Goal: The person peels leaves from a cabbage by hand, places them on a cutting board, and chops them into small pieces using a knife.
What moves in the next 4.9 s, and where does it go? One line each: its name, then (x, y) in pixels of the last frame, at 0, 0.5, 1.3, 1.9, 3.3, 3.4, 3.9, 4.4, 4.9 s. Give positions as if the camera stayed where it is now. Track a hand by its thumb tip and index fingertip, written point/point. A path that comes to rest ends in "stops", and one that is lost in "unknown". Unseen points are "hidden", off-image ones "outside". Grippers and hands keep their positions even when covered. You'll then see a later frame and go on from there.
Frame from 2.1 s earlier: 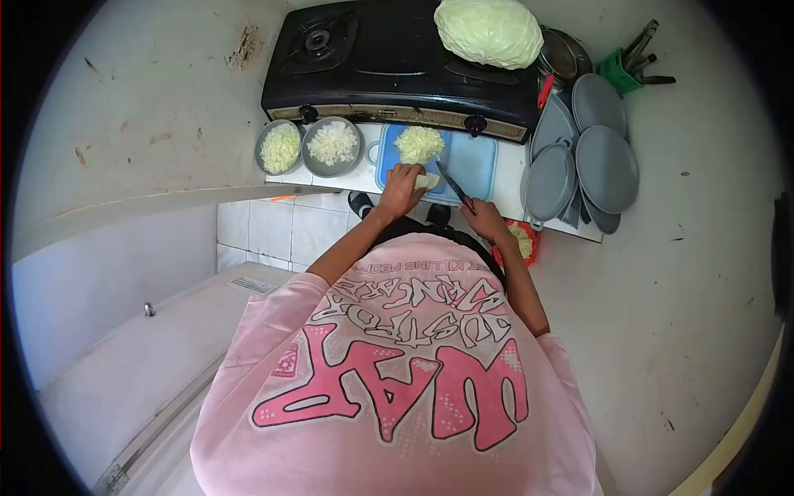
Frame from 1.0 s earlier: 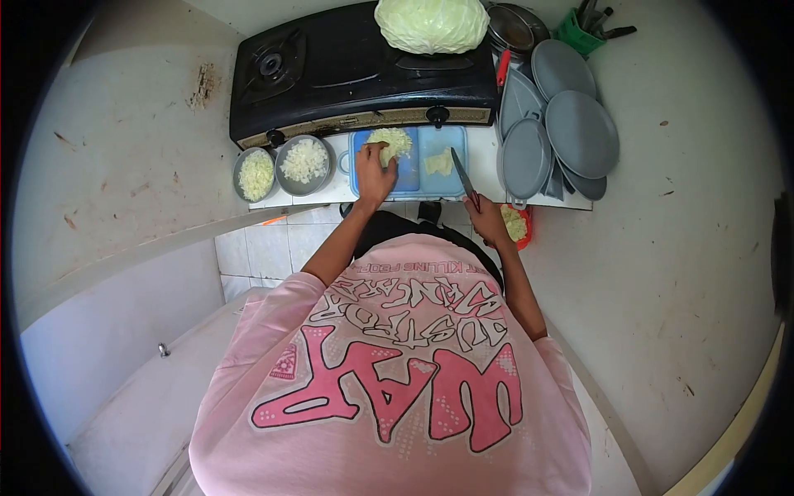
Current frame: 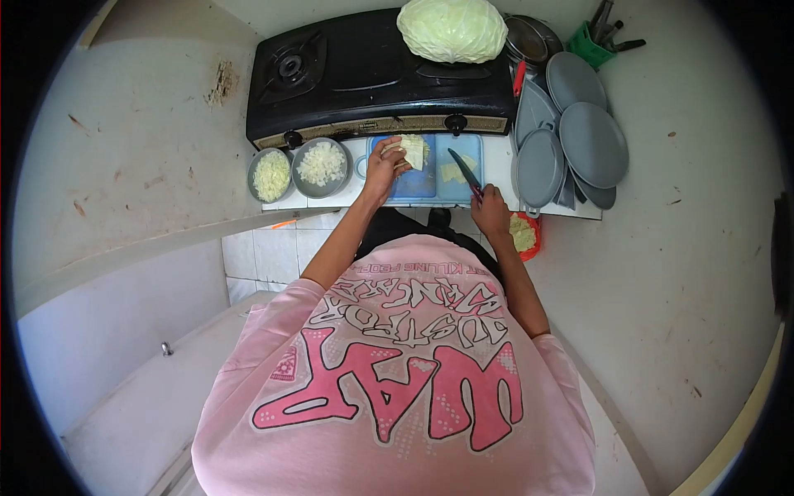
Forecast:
red-handled kitchen knife: (469, 177) (461, 176) (443, 173) stops
pale cabbage leaf: (412, 151) (426, 153) (401, 144) (384, 139) (387, 149) (375, 159) (389, 156) (381, 155) (378, 150)
left hand: (403, 152)/(402, 140) (419, 146)/(429, 136) (399, 141)/(404, 139) (385, 130)/(392, 126) (378, 161)/(394, 127) (380, 155)/(395, 125) (379, 146)/(393, 128) (378, 148)/(393, 131) (377, 143)/(389, 138)
right hand: (473, 198)/(486, 194) (441, 159)/(451, 143) (407, 144)/(413, 140) (385, 157)/(404, 142) (385, 162)/(408, 136) (380, 163)/(412, 131) (393, 176)/(422, 150) (388, 161)/(398, 148) (388, 160)/(394, 153)

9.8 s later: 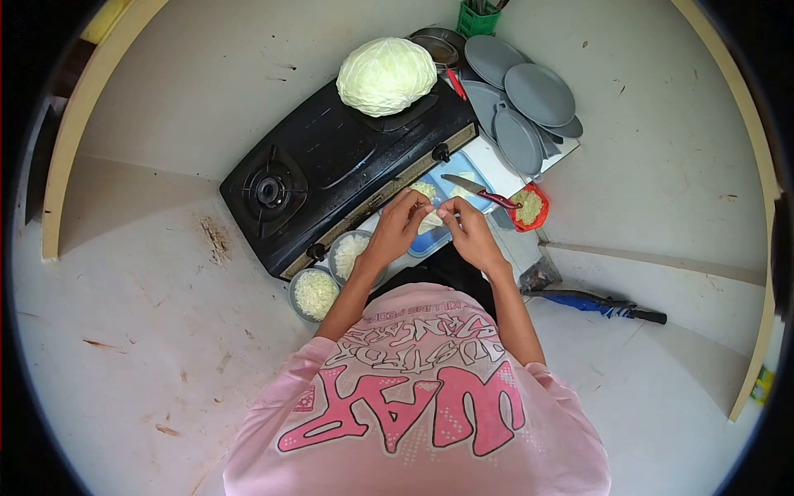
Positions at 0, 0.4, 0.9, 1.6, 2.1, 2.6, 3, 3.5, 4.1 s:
left hand: (430, 209)/(427, 207) (431, 214)/(427, 212) (429, 219)/(423, 219) (431, 219)/(426, 218) (431, 219)/(424, 220) (431, 221)/(429, 216) (430, 226)/(433, 216) (429, 222)/(428, 219) (424, 222)/(422, 220)
right hand: (442, 211)/(445, 213) (442, 213)/(443, 220) (439, 219)/(443, 229) (437, 224)/(444, 227) (438, 219)/(445, 226) (434, 225)/(440, 226) stops

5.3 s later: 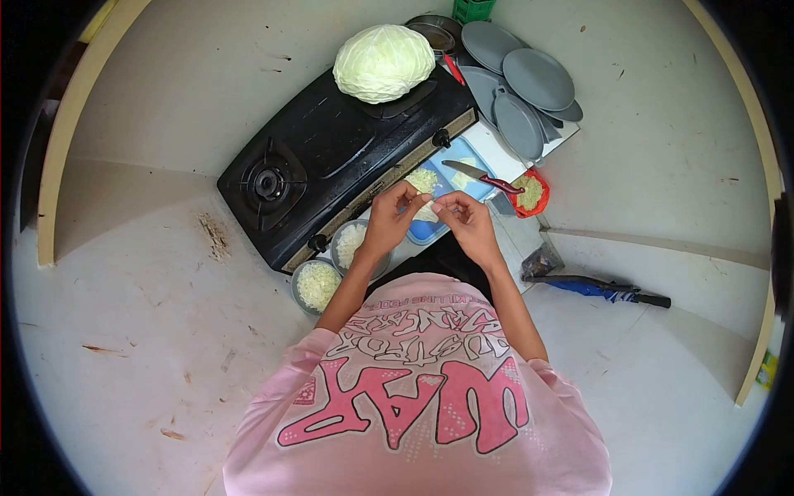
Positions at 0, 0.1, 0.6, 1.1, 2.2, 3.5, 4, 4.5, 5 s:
left hand: (426, 199)/(417, 205) (427, 201)/(420, 204) (430, 205)/(429, 190) (427, 202)/(427, 183) (419, 203)/(422, 192) (423, 204)/(425, 197) (422, 211)/(426, 201) (421, 209)/(419, 204) (423, 210)/(423, 211)

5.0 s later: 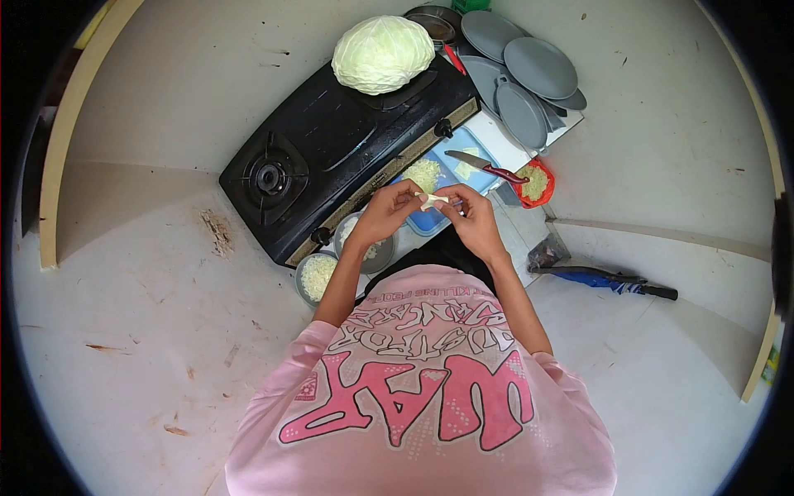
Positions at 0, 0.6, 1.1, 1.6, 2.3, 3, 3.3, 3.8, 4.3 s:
left hand: (425, 200)/(425, 202) (426, 206)/(420, 201) (426, 201)/(418, 186) (425, 199)/(424, 193) (420, 196)/(420, 198) (429, 198)/(428, 191) (421, 190)/(420, 183) stops

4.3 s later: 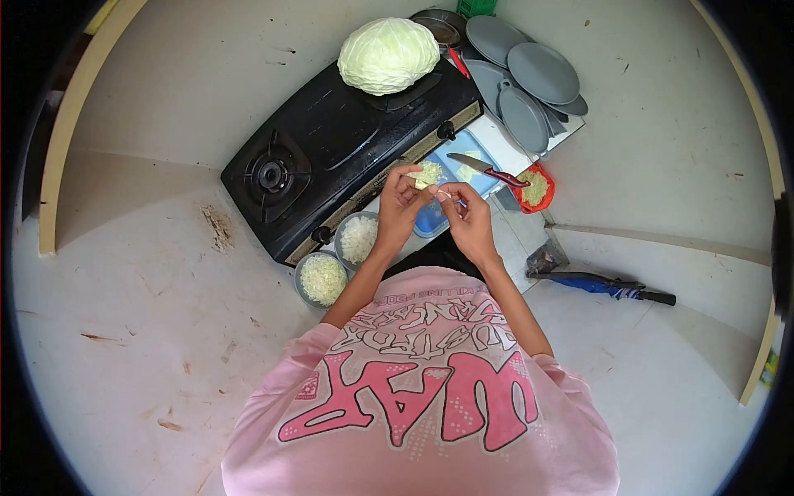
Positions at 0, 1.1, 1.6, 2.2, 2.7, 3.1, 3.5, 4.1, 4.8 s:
red-handled kitchen knife: (489, 169) (489, 169) (489, 169) (489, 169) (489, 169) (489, 169) (484, 166) (478, 164) (479, 195)
pale cabbage leaf: (431, 188) (443, 196) (441, 196) (456, 188) (483, 165) (476, 150) (457, 172) (443, 198) (446, 198)
left hand: (431, 187)/(425, 184) (433, 189)/(432, 196) (439, 197)/(439, 194) (455, 181)/(453, 186) (471, 160)/(464, 165) (481, 156)/(482, 149) (455, 162)/(451, 166) (450, 201)/(441, 201) (449, 203)/(445, 202)
right hand: (441, 196)/(440, 193) (442, 196)/(441, 194) (451, 198)/(452, 204) (461, 186)/(462, 192) (484, 164)/(485, 159) (486, 151)/(483, 165) (503, 158)/(507, 154) (504, 180)/(503, 169) (501, 207)/(500, 196)

